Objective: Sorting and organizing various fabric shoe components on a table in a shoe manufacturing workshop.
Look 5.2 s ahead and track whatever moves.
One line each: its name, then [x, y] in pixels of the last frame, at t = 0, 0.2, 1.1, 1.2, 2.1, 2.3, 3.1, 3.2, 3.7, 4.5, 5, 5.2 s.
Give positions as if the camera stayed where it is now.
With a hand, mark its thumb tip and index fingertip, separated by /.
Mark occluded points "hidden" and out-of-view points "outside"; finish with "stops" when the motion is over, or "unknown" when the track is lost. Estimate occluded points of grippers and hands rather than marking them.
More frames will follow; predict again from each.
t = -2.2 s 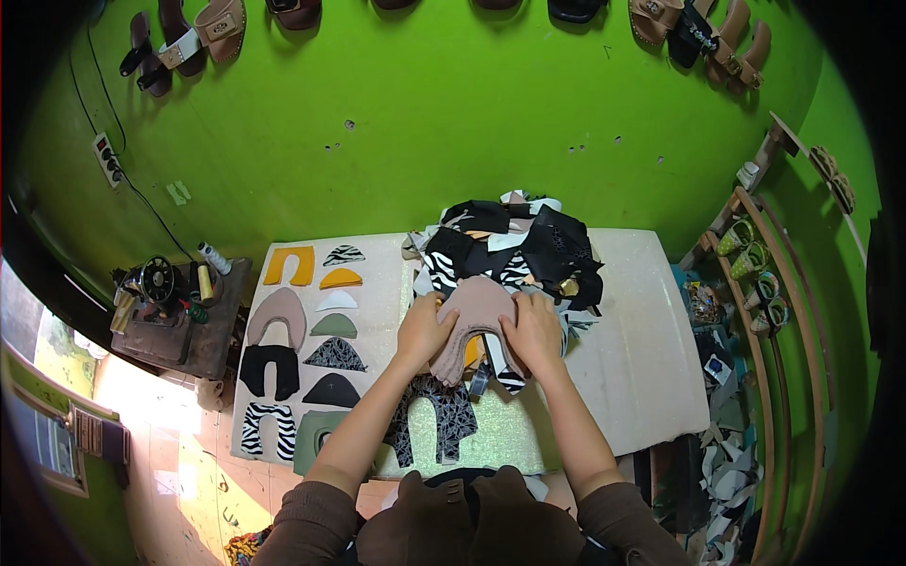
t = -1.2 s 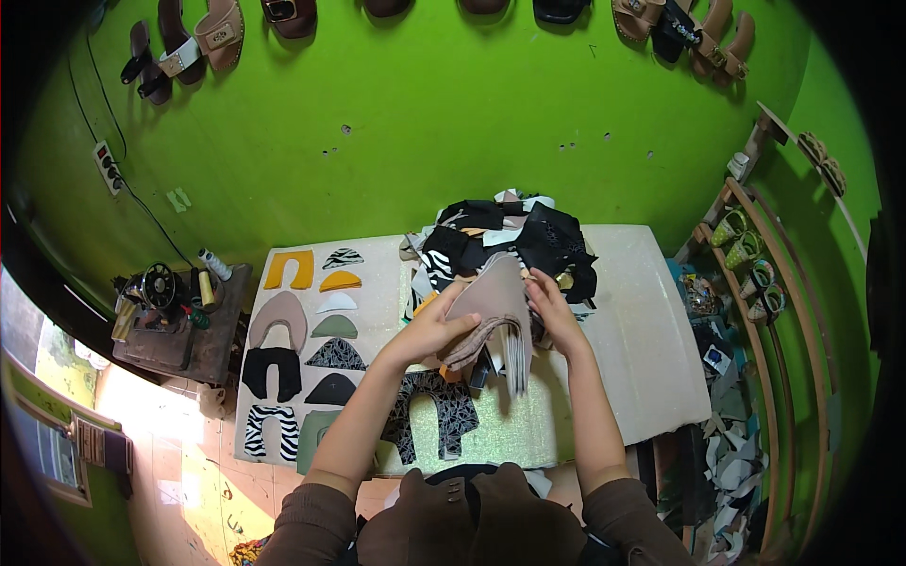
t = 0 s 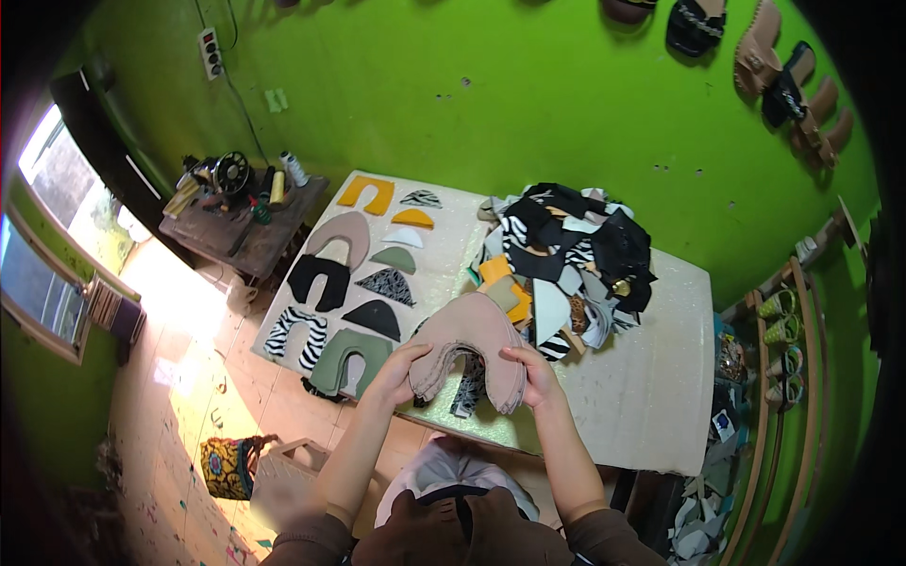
stack of beige U-shaped fabric pieces: [471, 323] [439, 335] [345, 225] [348, 223] [348, 217] [349, 217] [343, 222] stops
black half-moon fabric piece: hidden hidden hidden hidden hidden hidden hidden hidden hidden [549, 302] [565, 311] [563, 316]
left hand: [428, 345]/[444, 341] [406, 354]/[417, 349] [333, 240]/[330, 234] [336, 239]/[333, 229] [347, 250]/[350, 227] [347, 249]/[351, 227] [375, 336]/[382, 325] [388, 349]/[395, 337] [440, 390]/[445, 377] [503, 328]/[507, 318] [548, 338]/[547, 333] [545, 334]/[540, 335]
right hand: [505, 350]/[494, 327] [466, 358]/[461, 336] [364, 242]/[373, 233] [370, 240]/[380, 230] [353, 251]/[358, 231] [352, 252]/[359, 230] [398, 343]/[398, 331] [415, 355]/[416, 343] [475, 399]/[472, 387] [544, 331]/[553, 315] [576, 335]/[574, 328] [561, 341]/[560, 336]

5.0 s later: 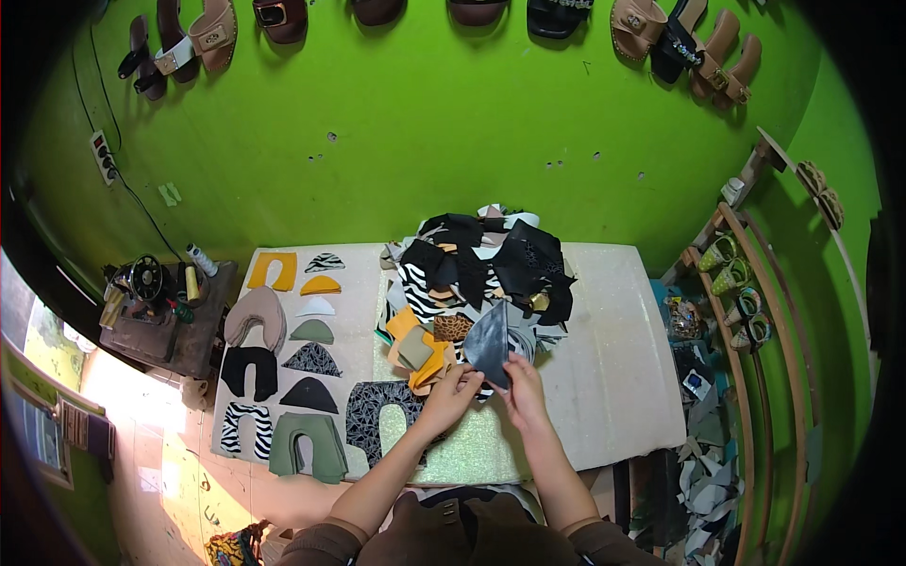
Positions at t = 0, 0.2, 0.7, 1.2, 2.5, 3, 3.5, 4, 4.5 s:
black half-moon fabric piece: [488, 344] [488, 350] [436, 375] [343, 374] [316, 388] [318, 391] [307, 392] stops
stack of yellow U-shaped fabric pieces: [420, 358] [420, 358] [420, 358] [420, 358] [420, 358] [420, 358] [420, 358] [416, 341] [423, 338]
olive-tan fabric piece: [415, 348] [415, 348] [415, 348] [415, 348] [415, 348] [415, 348] [415, 348] [429, 330] [461, 305]
left hand: [477, 376]/[477, 369] [474, 371]/[471, 373] [408, 383]/[403, 367] [321, 388]/[320, 370] [311, 405]/[308, 384] [311, 408]/[310, 377] [345, 389]/[350, 372] [409, 358]/[413, 342] [438, 365]/[429, 344]
right hand: [507, 363]/[504, 356] [492, 375]/[490, 370] [467, 382]/[463, 375] [378, 390]/[374, 378] [334, 409]/[333, 373] [333, 408]/[336, 379] [348, 394]/[352, 384] [455, 333]/[446, 319] [483, 320]/[483, 294]

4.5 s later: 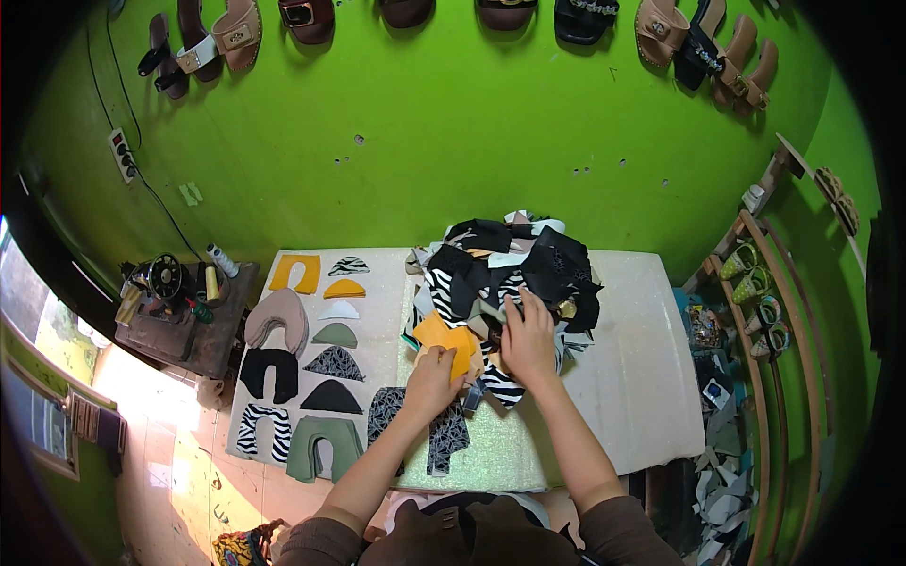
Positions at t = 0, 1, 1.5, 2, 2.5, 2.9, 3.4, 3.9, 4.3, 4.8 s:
stack of yellow U-shaped fabric pieces: [449, 344] [479, 273] [493, 276] [483, 316] [477, 326] [474, 334] [477, 335] [438, 332] [337, 296] [286, 276]
olive-tan fabric piece: [488, 311] [490, 346] [491, 365] stops
left hand: [462, 371]/[454, 350] [471, 313]/[481, 283] [490, 283]/[479, 267] [472, 311]/[483, 305] [455, 311]/[489, 318] [462, 320]/[482, 321] [455, 319]/[479, 325] [422, 333]/[433, 330] [326, 313]/[343, 309] [279, 308]/[290, 303]
right hand: [509, 327]/[510, 301] [502, 302]/[497, 278] [512, 286]/[500, 267] [507, 318]/[509, 287] [509, 321]/[508, 297] [501, 330]/[499, 308] [504, 331]/[503, 310] [470, 354]/[468, 343] [385, 338]/[376, 321] [333, 311]/[328, 307]

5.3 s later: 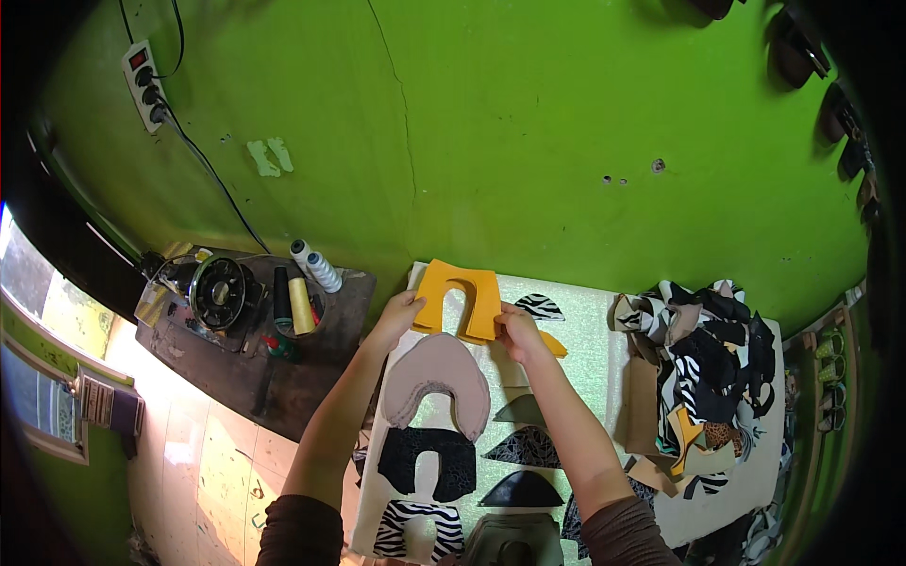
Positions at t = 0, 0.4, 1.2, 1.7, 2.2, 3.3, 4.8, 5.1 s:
yellow U-shaped fabric piece: [684, 429] [684, 429] [684, 429] [684, 429] [684, 429] [684, 429] [719, 425] [696, 443]
left hand: [421, 298]/[425, 298] [421, 312]/[414, 301] [424, 337]/[427, 309] [449, 305]/[448, 277] [447, 294]/[443, 271] [657, 469]/[659, 458] [704, 453]/[702, 437] [702, 456]/[698, 436]
right hand: [493, 319]/[483, 303] [489, 324]/[485, 311] [472, 345]/[465, 329] [463, 312]/[468, 283] [471, 294]/[473, 271] [669, 473]/[675, 458] [735, 442]/[731, 428] [699, 473]/[703, 459]

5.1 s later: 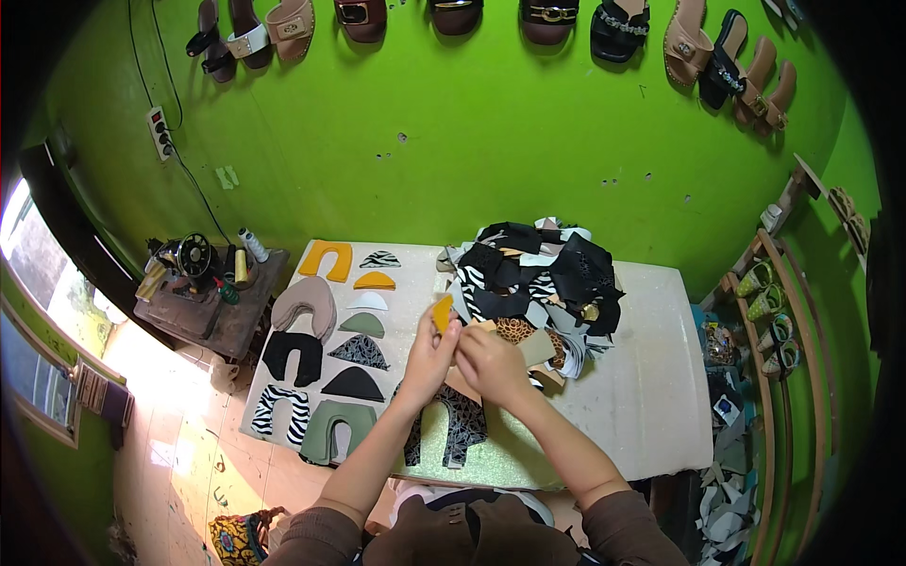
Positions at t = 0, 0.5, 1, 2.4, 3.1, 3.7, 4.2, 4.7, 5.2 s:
yellow U-shaped fabric piece: [443, 313] [439, 330] [407, 321] [381, 334] [316, 293] [336, 245] stops
left hand: [446, 322]/[451, 311] [429, 325]/[438, 338] [404, 317]/[418, 313] [368, 329]/[379, 340] [302, 319]/[310, 319] [320, 264]/[320, 265] [313, 267]/[315, 263] [343, 318]/[346, 307] [417, 353]/[422, 343]
right hand: [460, 348]/[458, 332] [471, 343]/[469, 337] [483, 390]/[477, 384] [403, 354]/[408, 350] [342, 317]/[344, 312] [356, 275]/[359, 265] [357, 279]/[363, 268] [350, 328]/[350, 312] [419, 358]/[420, 350]

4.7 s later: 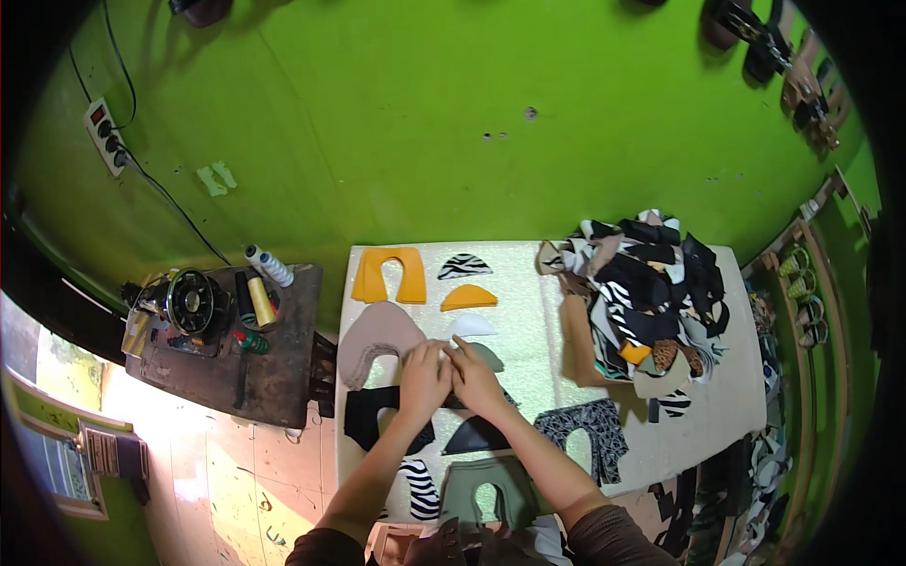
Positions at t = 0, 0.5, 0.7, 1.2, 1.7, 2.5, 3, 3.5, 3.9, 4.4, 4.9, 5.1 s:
yellow U-shaped fabric piece: [634, 352] [634, 352] [630, 352] [620, 351] [660, 340] [664, 325] [591, 362] [436, 314] [395, 268] [397, 257] stops
left hand: [446, 361]/[445, 344] [567, 394]/[570, 380] [608, 379]/[609, 365] [609, 354]/[602, 341] [648, 343]/[641, 329] [638, 360]/[626, 350] [597, 368]/[585, 349] [417, 341]/[413, 329] [373, 283]/[367, 278] [387, 278]/[361, 250] [387, 277]/[377, 246] [383, 275]/[385, 253]
right hand: [455, 369]/[448, 348] [572, 400]/[568, 389] [622, 366]/[623, 357] [628, 354]/[629, 337] [670, 338]/[667, 331] [681, 325]/[667, 315] [609, 369]/[607, 348] [460, 311]/[456, 303] [421, 278]/[421, 266] [419, 280]/[428, 254] [402, 273]/[403, 243] [401, 272]/[400, 252]

